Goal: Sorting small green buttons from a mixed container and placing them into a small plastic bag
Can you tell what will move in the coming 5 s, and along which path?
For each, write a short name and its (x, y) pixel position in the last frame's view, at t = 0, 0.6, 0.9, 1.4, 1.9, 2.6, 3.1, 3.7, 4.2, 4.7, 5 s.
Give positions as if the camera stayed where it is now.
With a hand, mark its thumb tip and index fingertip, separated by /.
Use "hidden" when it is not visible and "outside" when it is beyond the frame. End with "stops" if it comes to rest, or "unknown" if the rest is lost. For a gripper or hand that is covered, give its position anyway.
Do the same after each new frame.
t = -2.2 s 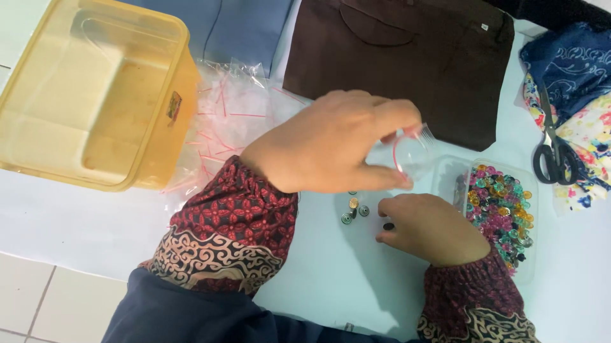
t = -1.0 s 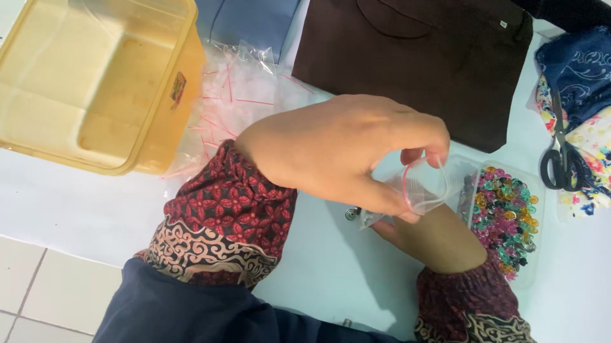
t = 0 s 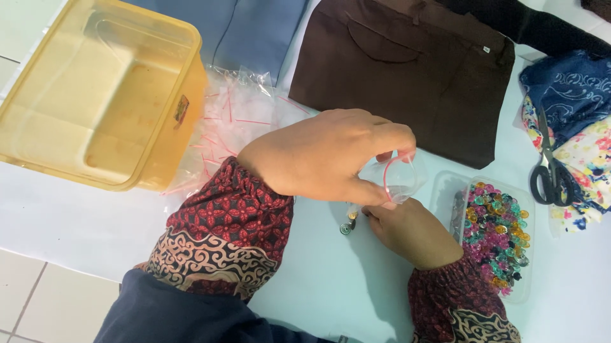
small clear zip bag with metal buttons: (395, 181) (415, 218) (404, 183) (394, 177) (405, 209) (392, 172) (388, 170) (393, 139) (395, 172) (401, 202) (401, 198)
round silver button: (364, 213) (430, 215) hidden hidden hidden hidden hidden hidden hidden hidden hidden
round silver button: (354, 202) (354, 202) (354, 202) (354, 202) hidden hidden (399, 186) hidden hidden hidden hidden
shiny gold-toned button: (351, 215) (351, 215) (351, 215) (351, 215) (351, 215) (351, 215) (351, 215) (351, 215) (391, 217) (454, 220) hidden
left hand: (388, 208)/(395, 165) (406, 239)/(413, 205) (395, 198)/(407, 166) (386, 199)/(401, 161) (402, 231)/(408, 197) (386, 195)/(396, 153) (382, 192)/(385, 155) (395, 171)/(392, 131) (392, 196)/(398, 158) (398, 225)/(403, 191) (396, 221)/(402, 188)
right hand: (377, 216)/(375, 217) (449, 223)/(445, 225) (408, 211)/(405, 210) (397, 196)/(387, 202) (461, 226)/(456, 233) (363, 198)/(350, 193) (407, 191)/(405, 190) (384, 215)/(377, 204) (367, 228)/(365, 229) (472, 212)/(462, 217) (467, 210)/(448, 210)

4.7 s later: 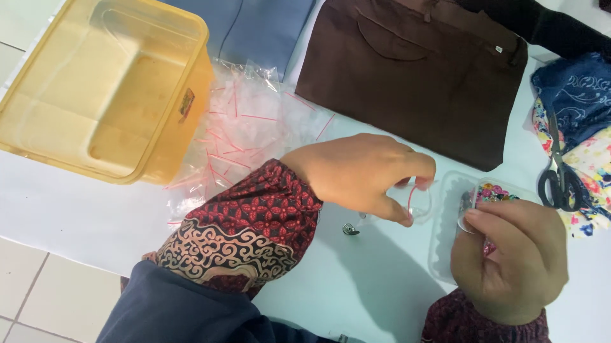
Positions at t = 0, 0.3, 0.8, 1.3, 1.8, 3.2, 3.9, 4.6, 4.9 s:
small clear zip bag with metal buttons: (411, 202) (411, 198) (405, 163) (405, 170) (413, 169) (444, 172) (465, 157) (503, 116) (501, 110)
round silver button: (348, 229) (348, 229) (348, 227) (377, 231) (423, 238) hidden hidden hidden hidden
left hand: (406, 226)/(412, 191) (405, 222)/(411, 188) (402, 189)/(410, 151) (399, 195)/(411, 159) (404, 197)/(414, 159) (442, 201)/(439, 155) (447, 165)/(438, 167) (451, 137)/(448, 137) (447, 157)/(452, 134)
right hand: (484, 214)/(474, 219) (478, 212)/(459, 212) (361, 245)/(343, 240) (354, 247)/(356, 251) (430, 255)/(423, 249) (447, 196)/(476, 172) (511, 154)/(521, 161) (455, 166)/(523, 97) (455, 155)/(513, 96)

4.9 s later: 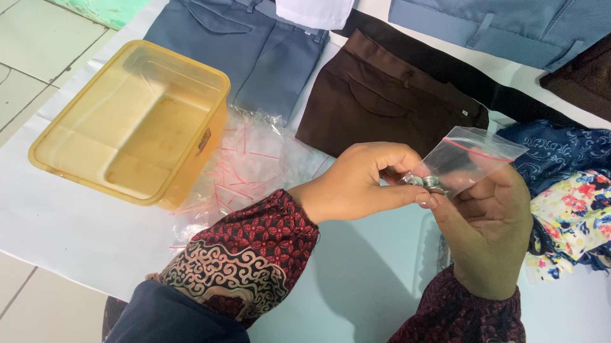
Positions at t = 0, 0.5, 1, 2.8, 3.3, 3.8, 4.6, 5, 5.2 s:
small clear zip bag with metal buttons: (460, 162) (460, 172) (441, 184) (414, 187) (279, 130) (173, 85) (200, 97) stops
empty clear zip bag: hidden hidden hidden hidden hidden hidden (291, 214) (291, 214) (308, 178)
left hand: (422, 196)/(426, 178) (423, 203)/(425, 189) (423, 175)/(427, 173) (407, 163)/(415, 161) (356, 127)/(355, 127) (307, 120)/(306, 117) (367, 200)/(365, 192) (387, 231)/(388, 220) (333, 168)/(340, 157)
right hand: (429, 195)/(468, 152) (454, 191)/(458, 186) (444, 188)/(448, 186) unknown

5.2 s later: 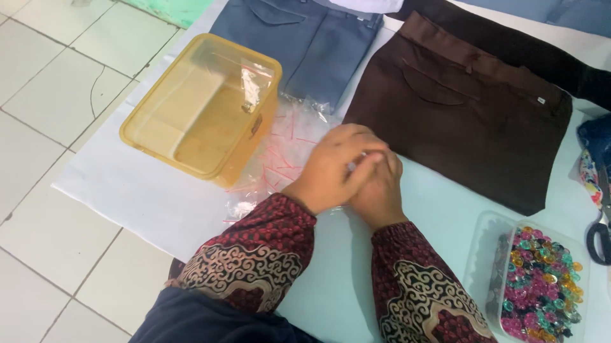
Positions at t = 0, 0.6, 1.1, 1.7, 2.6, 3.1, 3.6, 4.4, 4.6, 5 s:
empty clear zip bag: (353, 167) (411, 199) (368, 198) hidden hidden hidden hidden hidden hidden hidden
left hand: (380, 156)/(388, 145) (397, 199)/(417, 174) (357, 152)/(370, 153) (460, 244)/(475, 242) (542, 312)/(576, 257) (534, 329)/(580, 264) (540, 316)/(579, 269) (534, 325)/(575, 260) (532, 325)/(569, 257) (568, 310)/(593, 280)
right hand: (351, 167)/(356, 160) (413, 213)/(414, 215) (407, 222)/(408, 217) outside (602, 286)/(581, 265) (594, 278)/(580, 248) outside (575, 296)/(562, 270) (577, 290)/(560, 274) (576, 288)/(585, 264)

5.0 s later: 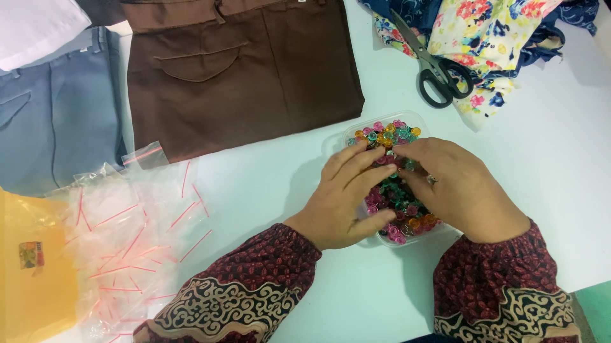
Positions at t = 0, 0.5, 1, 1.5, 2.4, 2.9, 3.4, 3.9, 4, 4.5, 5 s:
small green button: (411, 166) (371, 187) (332, 207) (295, 227) hidden hidden hidden hidden hidden hidden hidden
small green button: hidden hidden hidden hidden hidden hidden (382, 171) (297, 228) hidden hidden hidden
left hand: (393, 211)/(392, 168) (325, 228)/(324, 211) (277, 247)/(292, 229) (293, 236)/(296, 215) (359, 246)/(366, 209) (359, 248)/(366, 208) (346, 234)/(352, 196) (301, 206)/(305, 210) (296, 214)/(308, 211) (333, 213)/(339, 200) (336, 217)/(342, 200)
right hand: (404, 174)/(397, 147) (324, 243)/(309, 228) (290, 249)/(270, 242) (311, 255)/(296, 249) (387, 179)/(377, 165) (380, 179)/(376, 167) (383, 176)/(383, 166) (297, 252)/(289, 246) (294, 242)/(286, 234) (385, 187)/(379, 165) (380, 186)/(380, 179)

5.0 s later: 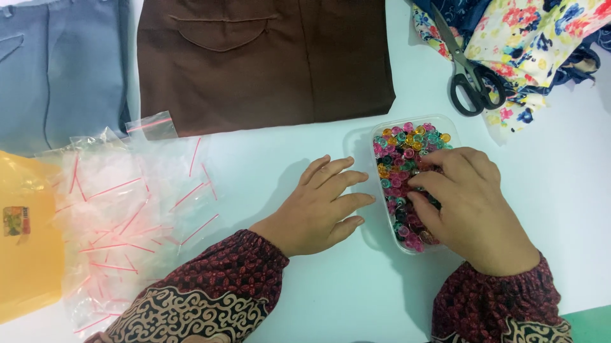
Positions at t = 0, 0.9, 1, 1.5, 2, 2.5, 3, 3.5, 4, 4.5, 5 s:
left hand: (360, 219)/(369, 202) (384, 184)/(384, 180) (385, 185)/(384, 180) (385, 179)/(385, 186) (385, 181)/(386, 183) (381, 178)/(389, 181) (376, 184)/(381, 187) (375, 184)/(383, 183) (379, 188)/(383, 183) (379, 186)/(388, 179) (374, 182)/(386, 183)
right hand: (411, 192)/(411, 185) (412, 196)/(412, 177) (415, 199)/(412, 175) (417, 189)/(413, 180) (420, 187)/(418, 181) (400, 223)/(397, 224) (412, 208)/(401, 204) (408, 215)/(399, 217) (407, 213)/(398, 211) stops

